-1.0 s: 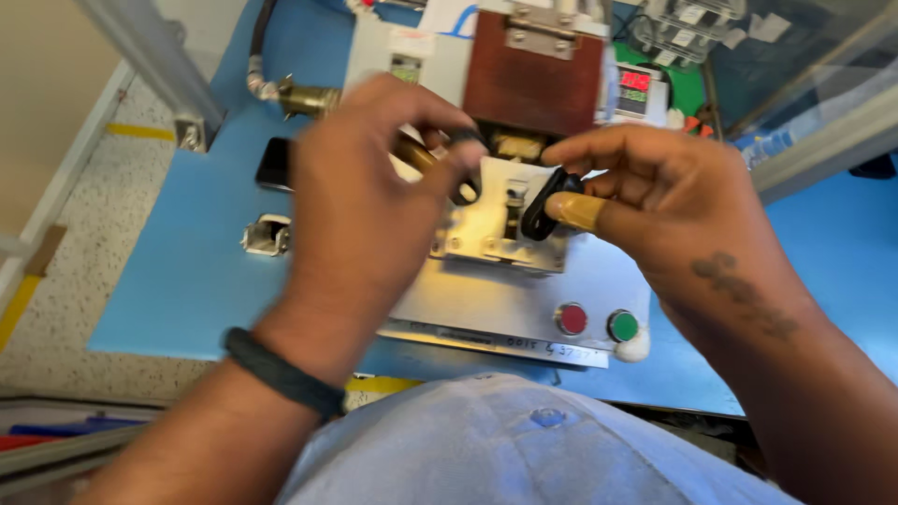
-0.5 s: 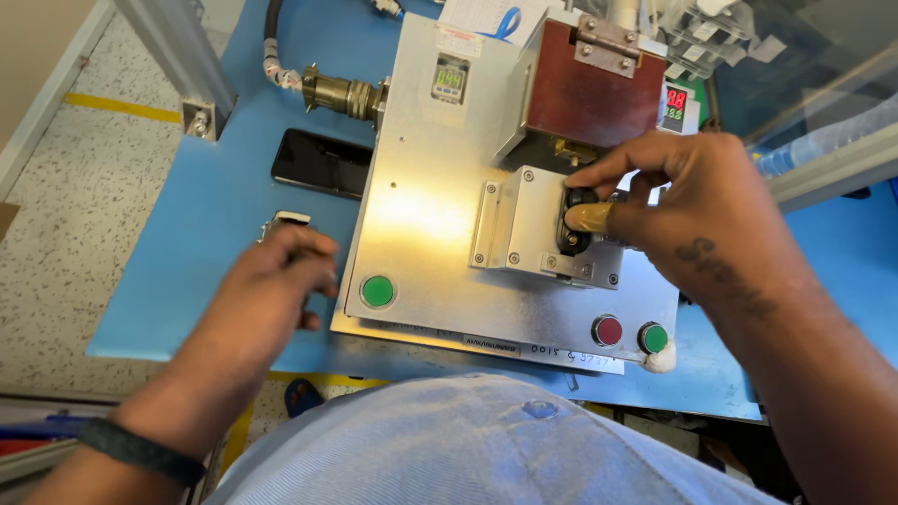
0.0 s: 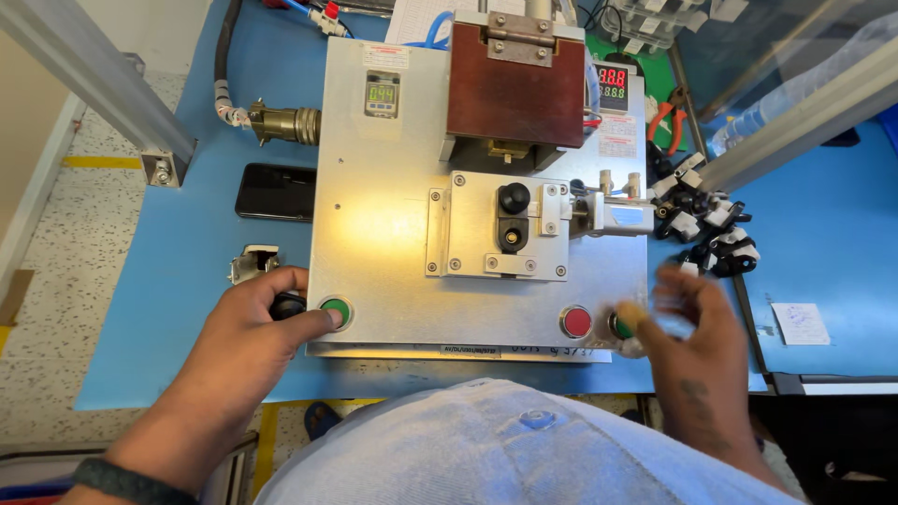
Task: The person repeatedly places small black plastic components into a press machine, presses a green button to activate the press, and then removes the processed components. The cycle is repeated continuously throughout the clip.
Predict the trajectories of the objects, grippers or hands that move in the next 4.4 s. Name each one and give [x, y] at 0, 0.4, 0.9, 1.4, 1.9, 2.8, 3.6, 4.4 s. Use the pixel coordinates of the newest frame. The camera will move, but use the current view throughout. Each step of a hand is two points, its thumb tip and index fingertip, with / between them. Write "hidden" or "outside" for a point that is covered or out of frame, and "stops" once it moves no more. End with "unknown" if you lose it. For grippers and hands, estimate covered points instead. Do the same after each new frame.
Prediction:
small black plastic component: [288, 306] [285, 309] [285, 314] [286, 309] [289, 311] [286, 310] [247, 313] hidden
left hand: [341, 309]/[337, 303] [350, 311]/[340, 305] [345, 336]/[326, 302] [348, 329]/[325, 282] [348, 331]/[325, 285] [340, 315]/[330, 308] [313, 300]/[283, 287] [526, 216]/[503, 190]
right hand: [624, 307]/[657, 276] [627, 326]/[627, 325] [608, 246]/[633, 200] [519, 231]/[501, 214] [505, 201]/[493, 191] [619, 327]/[618, 321] [654, 282]/[672, 265] [616, 217]/[607, 162]

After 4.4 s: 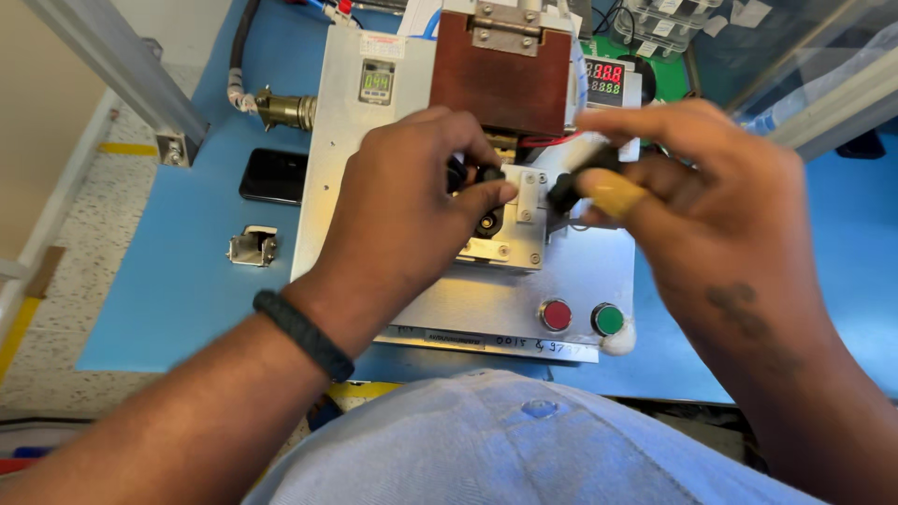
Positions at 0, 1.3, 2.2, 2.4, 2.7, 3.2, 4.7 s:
small black plastic component: hidden [251, 277] [180, 269] [200, 272] [237, 271] [255, 264] [286, 219]
small black plastic component: [488, 201] [270, 276] [226, 251] [236, 263] [273, 268] [281, 266] [307, 210]
small black plastic component: [579, 182] [489, 210] [486, 190] [485, 196] [487, 193] [485, 202] [485, 202]
left hand: [510, 192]/[486, 164] [321, 297]/[305, 277] [243, 250]/[245, 242] [254, 263]/[264, 258] [294, 267]/[298, 269] [319, 283]/[304, 276] [365, 220]/[342, 206]
right hand: [598, 195]/[590, 137] [612, 328]/[616, 312] [476, 204]/[468, 181] [487, 193]/[468, 182] [488, 188]/[474, 181] [530, 215]/[519, 188] [651, 217]/[650, 187]

